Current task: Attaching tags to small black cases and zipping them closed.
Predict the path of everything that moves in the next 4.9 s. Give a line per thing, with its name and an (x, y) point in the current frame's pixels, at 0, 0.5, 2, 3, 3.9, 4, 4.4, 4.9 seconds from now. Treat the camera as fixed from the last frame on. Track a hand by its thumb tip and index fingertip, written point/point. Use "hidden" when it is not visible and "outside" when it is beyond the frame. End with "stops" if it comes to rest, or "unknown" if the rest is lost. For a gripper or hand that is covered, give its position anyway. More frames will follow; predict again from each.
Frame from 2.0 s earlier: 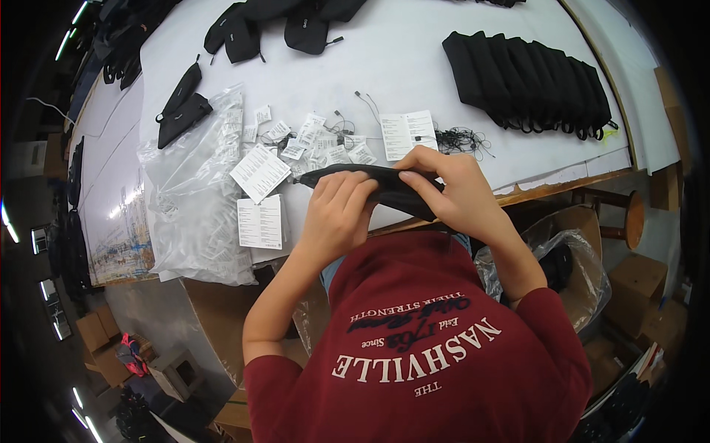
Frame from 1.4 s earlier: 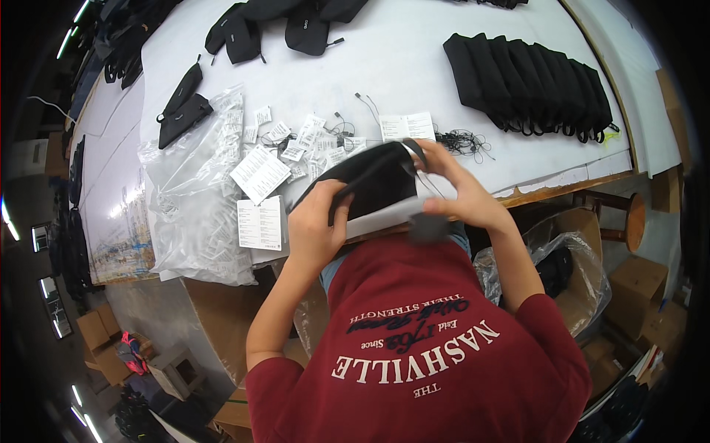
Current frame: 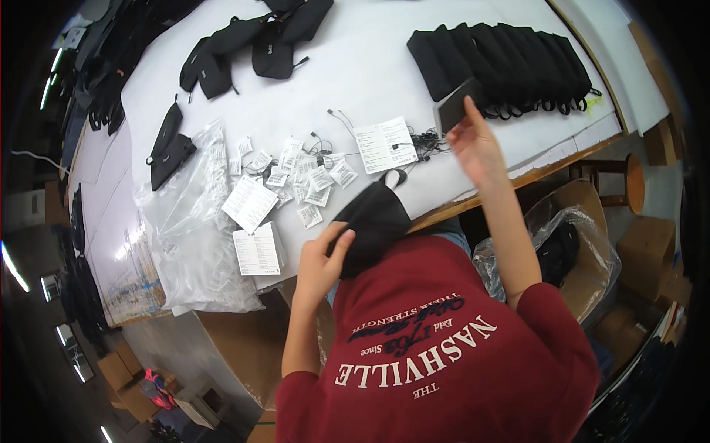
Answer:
black zip case: (372, 225) (387, 234) (368, 220) (310, 212) (361, 211) (361, 210) (353, 212) (327, 201)
folded hang tag: (456, 106) (435, 135) hidden hidden hidden hidden hidden hidden
left hand: (351, 234)/(346, 227) (370, 247)/(363, 242) (305, 174)/(294, 176) (321, 213)/(303, 193) (377, 224)/(364, 192) (376, 221)/(363, 191) (353, 211)/(362, 194) (307, 188)/(324, 184)
right hand: (461, 103)/(454, 109) (440, 116)/(432, 128) (392, 235)/(412, 221) (400, 158)/(388, 187) (368, 151)/(366, 139) (369, 155)/(371, 146) (377, 197)/(381, 188) (384, 248)/(382, 241)

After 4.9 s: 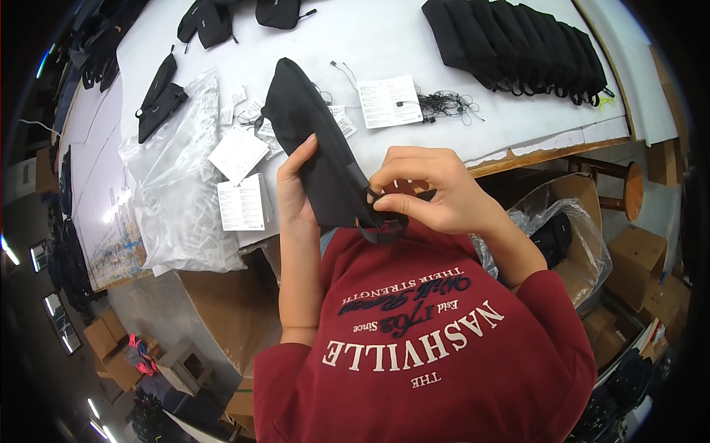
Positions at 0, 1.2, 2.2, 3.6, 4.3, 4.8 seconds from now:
black zip case: (324, 150) (361, 143) (397, 158) (625, 52) (599, 58) (603, 59)
left hand: (302, 136)/(322, 134) (326, 159)/(314, 152) (379, 177)/(378, 168) (358, 174)/(376, 177) (433, 122)/(441, 122) (437, 110)/(432, 94)
right hand: (384, 204)/(382, 196) (412, 148)/(408, 132) (456, 156)/(453, 152) (617, 61)/(627, 63) (587, 56)/(603, 51) (596, 68)/(609, 65)

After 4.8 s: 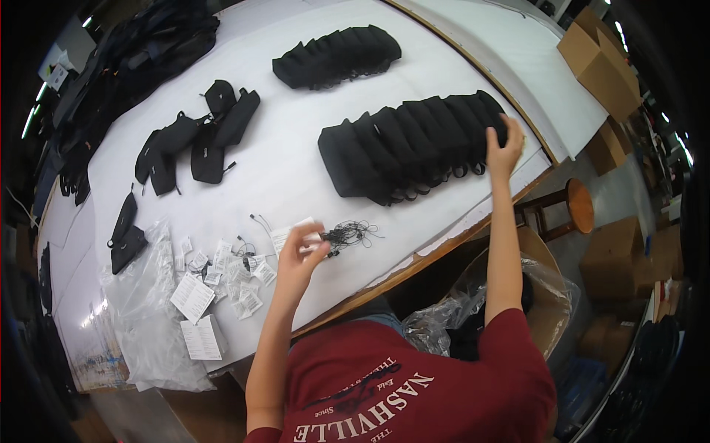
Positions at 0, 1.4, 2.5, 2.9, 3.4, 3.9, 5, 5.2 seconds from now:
black zip case: (491, 116) (426, 67) (427, 69) (430, 65) (434, 70) stops
stacked row of black cases: (407, 144) (359, 95) (360, 98) (364, 101) stops
loose pile of black cases: (197, 135) (197, 135) (197, 135) (197, 135) (197, 135) (197, 135) (209, 144) (215, 142)
left hand: (332, 248)/(329, 232) (349, 139)/(315, 110) (304, 317)/(303, 329) (304, 320)/(304, 332) (304, 309)/(305, 321) (247, 290)/(252, 294) (153, 151)/(144, 157) (178, 141)/(173, 142)
right hand: (491, 127)/(502, 116) (420, 84)/(447, 75) (375, 88)/(390, 74) (402, 77)/(419, 66) (314, 209)/(311, 198) (323, 250)/(325, 243) (238, 102)/(257, 82) (221, 106)/(231, 89)

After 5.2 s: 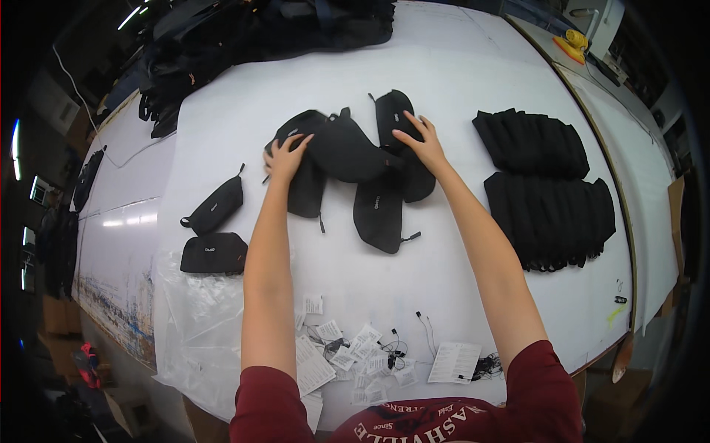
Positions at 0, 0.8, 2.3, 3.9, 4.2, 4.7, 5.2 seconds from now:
loose pile of black cases: (355, 161) (384, 252) (366, 258) stops
bunch of black cases: hidden hidden hidden (489, 423) (496, 429) (567, 428) (383, 220)
left hand: (310, 140)/(299, 135) (390, 287)/(374, 260) (445, 401)/(452, 394) (426, 404)/(423, 392) (433, 397)/(435, 389) (460, 398)/(460, 390) (465, 400)/(466, 392)
right hand: (395, 133)/(406, 114) (524, 363)/(537, 344) (502, 376)/(507, 367) (487, 406)/(492, 409) (506, 429)/(509, 429) outside (392, 264)/(397, 212)

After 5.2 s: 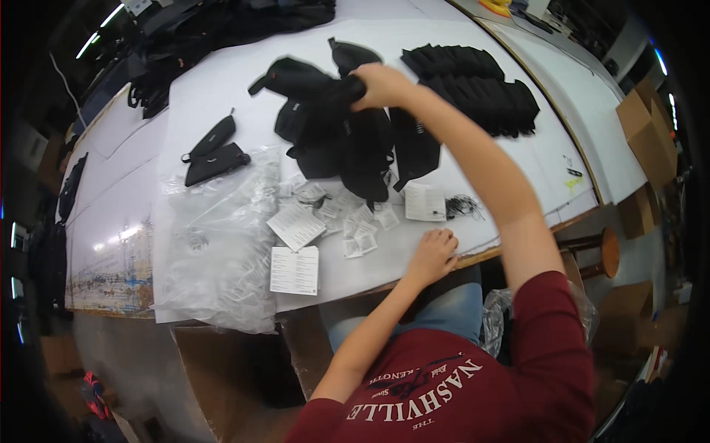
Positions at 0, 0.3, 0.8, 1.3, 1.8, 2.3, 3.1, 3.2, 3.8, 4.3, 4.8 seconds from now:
bunch of black cases: (349, 105) (342, 123) (349, 125) (349, 125) (349, 125) (349, 125) (349, 125) (349, 125) hidden hidden hidden
bunch of black cases: hidden hidden hidden hidden hidden (496, 320) (589, 260) (558, 190) (309, 129) (339, 126) (339, 126)
left hand: (455, 258)/(453, 245) (457, 258)/(453, 240) (449, 259)/(447, 250) (424, 264)/(416, 255) unknown
right hand: (356, 109)/(354, 82) (318, 144)/(322, 110) (563, 270)/(566, 269) (512, 318)/(511, 313) (510, 287)/(515, 278) (489, 312)/(501, 303) (593, 277)/(608, 261) (576, 218)/(589, 189) (326, 144)/(310, 110) (412, 142)/(412, 127) (469, 213)/(474, 201)

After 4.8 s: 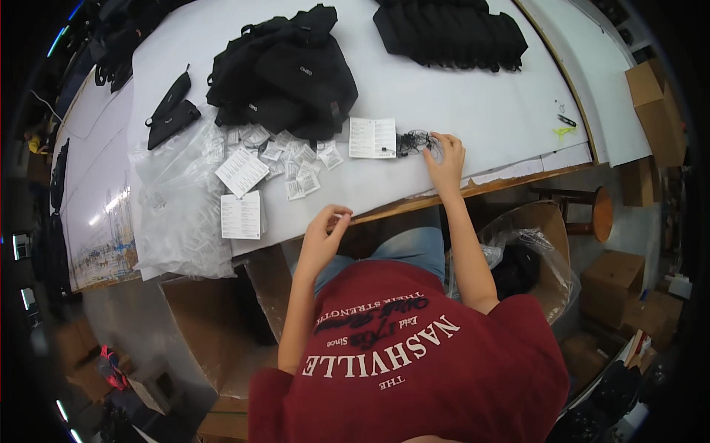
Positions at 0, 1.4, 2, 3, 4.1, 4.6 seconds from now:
folded hang tag: (373, 138) (309, 202) (307, 206) (335, 222) hidden hidden
black tag string: hidden (370, 183) (336, 187) (344, 195) (350, 163) (351, 185)
black zip case: (294, 69) (294, 69) (294, 69) (294, 69) (330, 124) (338, 134)
left hand: (348, 217)/(349, 215) (321, 202)/(314, 196) (320, 209)/(312, 196) (328, 195)/(337, 194) (346, 168)/(352, 161) (342, 186)/(341, 181)
right hand: (429, 149)/(434, 136) (391, 178)/(393, 167) (338, 191)/(341, 192) (349, 197)/(353, 192) (357, 167)/(361, 163) (358, 190)/(359, 183)

